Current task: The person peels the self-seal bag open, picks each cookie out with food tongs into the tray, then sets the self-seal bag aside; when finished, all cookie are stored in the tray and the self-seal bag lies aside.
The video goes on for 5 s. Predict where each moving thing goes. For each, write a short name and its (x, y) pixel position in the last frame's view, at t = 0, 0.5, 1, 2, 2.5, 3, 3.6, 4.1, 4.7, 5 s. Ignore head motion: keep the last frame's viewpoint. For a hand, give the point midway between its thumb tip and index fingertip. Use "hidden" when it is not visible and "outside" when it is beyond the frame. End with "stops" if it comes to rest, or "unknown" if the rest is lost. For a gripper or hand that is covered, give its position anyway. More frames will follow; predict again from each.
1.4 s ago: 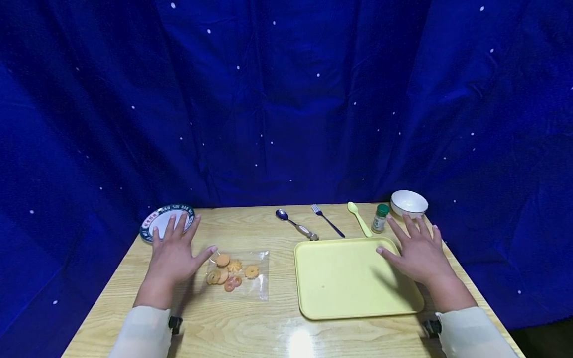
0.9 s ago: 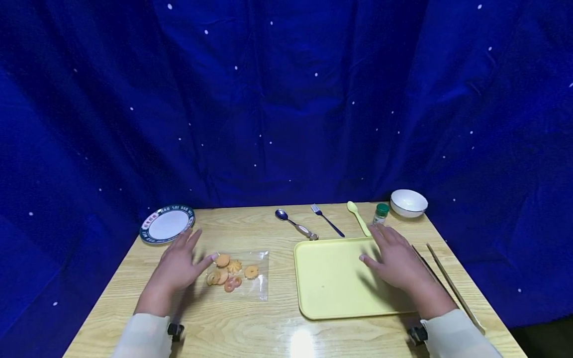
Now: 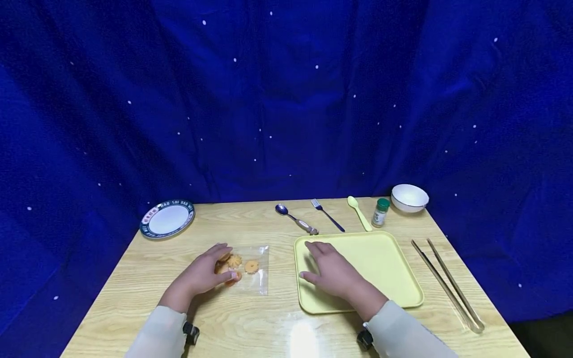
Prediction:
right hand: (306, 254) (277, 274) (268, 277) (269, 285) (270, 285) (273, 278) (277, 275) (277, 276) (267, 279) (271, 277)

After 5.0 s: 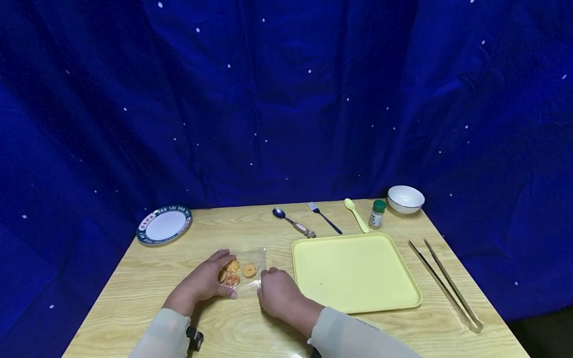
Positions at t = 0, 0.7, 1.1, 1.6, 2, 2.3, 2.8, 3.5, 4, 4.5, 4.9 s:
right hand: (268, 281) (273, 277) (276, 277) (269, 280) (266, 274) (267, 271) (274, 272) (278, 268) (272, 270) (266, 266) (274, 263)

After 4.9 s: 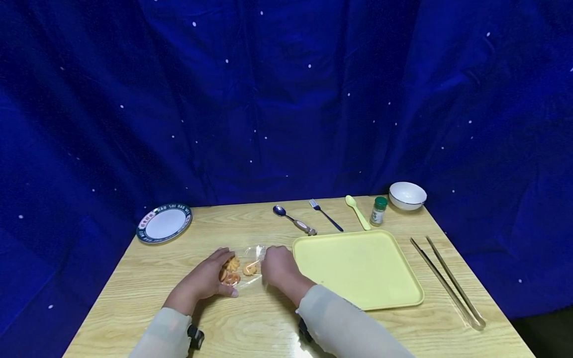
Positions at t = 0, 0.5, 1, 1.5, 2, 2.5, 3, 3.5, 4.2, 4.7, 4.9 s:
right hand: (275, 261) (277, 260) (278, 260) (272, 259) (272, 253) (275, 252) (273, 251) (267, 252) (275, 246) (277, 244) (272, 242)

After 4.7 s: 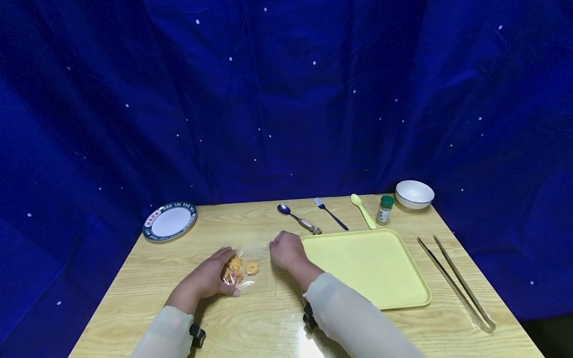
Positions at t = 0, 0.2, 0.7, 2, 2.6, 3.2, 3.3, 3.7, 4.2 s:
right hand: (281, 243) (276, 241) (277, 264) (271, 267) stops

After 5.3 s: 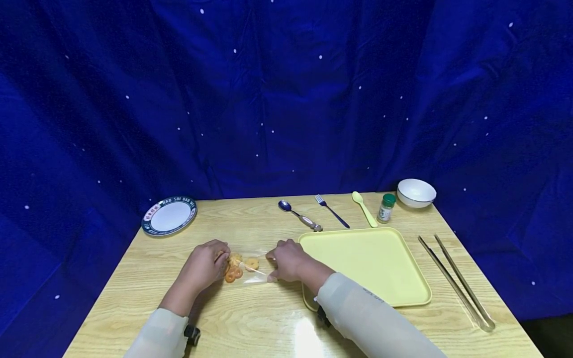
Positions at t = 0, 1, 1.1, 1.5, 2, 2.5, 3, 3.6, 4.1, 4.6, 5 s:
metal food tongs: (457, 282) (457, 282) (457, 282) (457, 282) (457, 282) (458, 283) (452, 268) (454, 266) (465, 260) (436, 248) (385, 257)
right hand: (271, 264) (350, 232) (363, 226) (419, 226) (454, 253) (454, 273) (450, 261) (455, 267) (463, 258) (444, 256) (401, 259)

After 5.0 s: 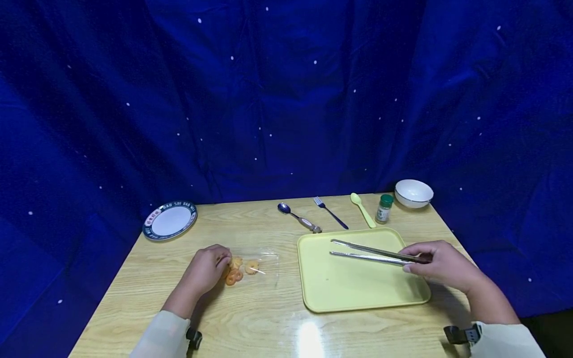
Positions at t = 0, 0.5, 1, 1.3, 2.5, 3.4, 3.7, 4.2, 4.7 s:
metal food tongs: (382, 256) (331, 260) (307, 263) (298, 264) (289, 261) (353, 251) (354, 252) (353, 246) (319, 261)
round golden cookie: (252, 267) (252, 267) (252, 267) (252, 267) (254, 265) (312, 248) stops
right hand: (400, 258) (351, 259) (327, 260) (320, 262) (310, 260) (370, 252) (370, 253) (367, 249) (338, 259)

